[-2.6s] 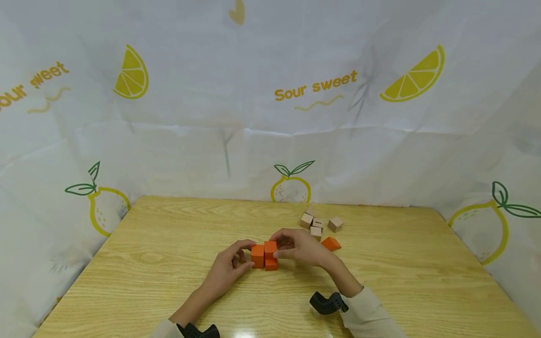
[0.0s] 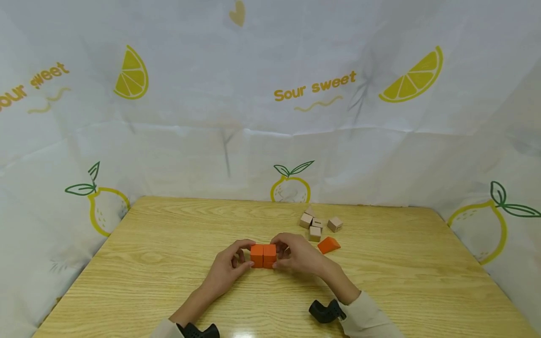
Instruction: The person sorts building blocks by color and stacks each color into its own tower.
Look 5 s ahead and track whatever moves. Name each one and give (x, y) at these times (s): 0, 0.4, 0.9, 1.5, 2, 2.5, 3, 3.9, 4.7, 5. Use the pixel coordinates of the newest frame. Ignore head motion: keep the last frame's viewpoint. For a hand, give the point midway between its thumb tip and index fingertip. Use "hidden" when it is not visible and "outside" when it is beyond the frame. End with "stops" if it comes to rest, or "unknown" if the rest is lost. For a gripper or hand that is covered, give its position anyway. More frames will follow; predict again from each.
orange triangular block: (329, 245) (329, 245) (329, 245) (329, 245) (329, 245) (328, 245) (328, 245) (326, 246) (310, 242) (302, 241)
right hand: (278, 258) (278, 258) (276, 255) (276, 255) (280, 252) (315, 239) (335, 241) (336, 247) (320, 245) (311, 244)

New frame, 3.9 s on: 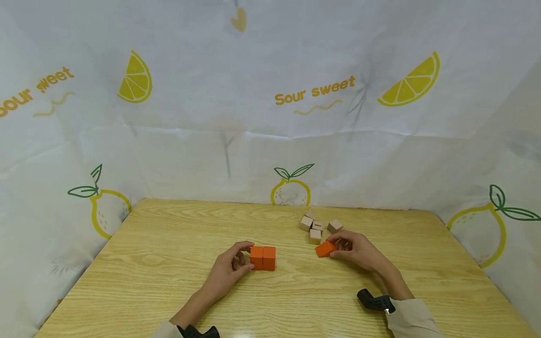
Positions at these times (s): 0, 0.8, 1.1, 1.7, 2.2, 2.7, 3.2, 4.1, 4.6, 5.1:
orange triangular block: (326, 249) (310, 244) (302, 243) (285, 239) (270, 244) (263, 248) stops
right hand: (336, 250) (320, 247) (311, 246) (293, 241) (276, 246) (269, 250) (269, 252) (269, 253) (269, 252) (280, 244)

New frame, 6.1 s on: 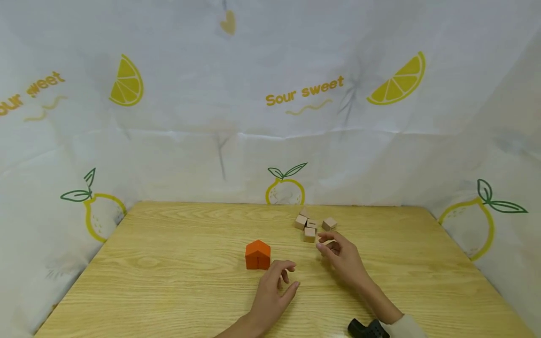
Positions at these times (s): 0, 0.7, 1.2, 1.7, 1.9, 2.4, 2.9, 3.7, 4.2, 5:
plain wooden cube: (309, 235) (309, 235) (310, 234) (310, 237) (310, 238) (308, 252) (304, 258) stops
left hand: (304, 276) (310, 241) (312, 237) (311, 239) (311, 240) (309, 253) (306, 261) stops

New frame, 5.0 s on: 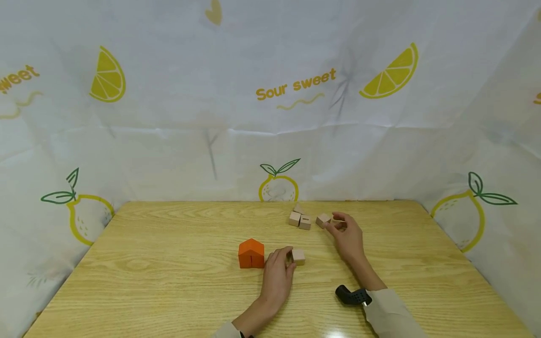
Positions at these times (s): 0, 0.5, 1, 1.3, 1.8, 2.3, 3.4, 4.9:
plain wooden cube: (323, 221) (323, 220) (324, 219) (324, 218) (324, 221) (318, 229) (310, 253) (309, 256)
right hand: (335, 220) (332, 220) (334, 220) (334, 220) (333, 221) (328, 229) (318, 254) (318, 255)

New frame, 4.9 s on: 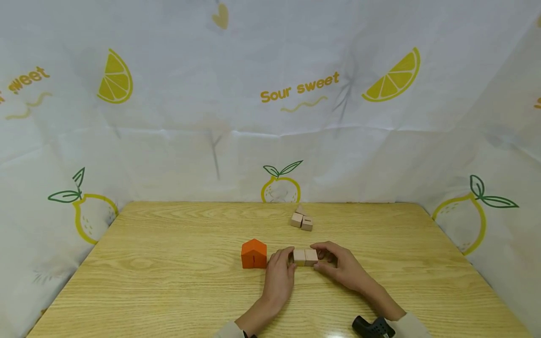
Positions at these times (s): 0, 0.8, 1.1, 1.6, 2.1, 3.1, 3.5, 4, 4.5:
wooden cube with dark mark: (307, 223) (307, 223) (307, 223) (307, 223) (307, 223) (307, 223) (308, 222) (310, 223) (319, 226)
right hand: (320, 256) (333, 233) (332, 231) (332, 228) (326, 227) (316, 223) (316, 223) (318, 224) (326, 226)

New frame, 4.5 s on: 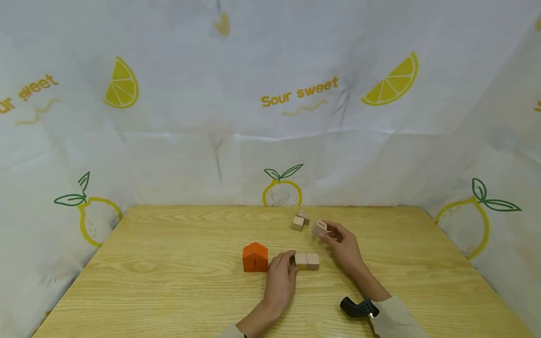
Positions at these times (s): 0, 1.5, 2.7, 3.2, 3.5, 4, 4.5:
wooden cube with dark mark: (320, 229) (305, 248) (302, 254) stops
right hand: (327, 229) (315, 249) (310, 255) (311, 255) (311, 255) (311, 254) (313, 250)

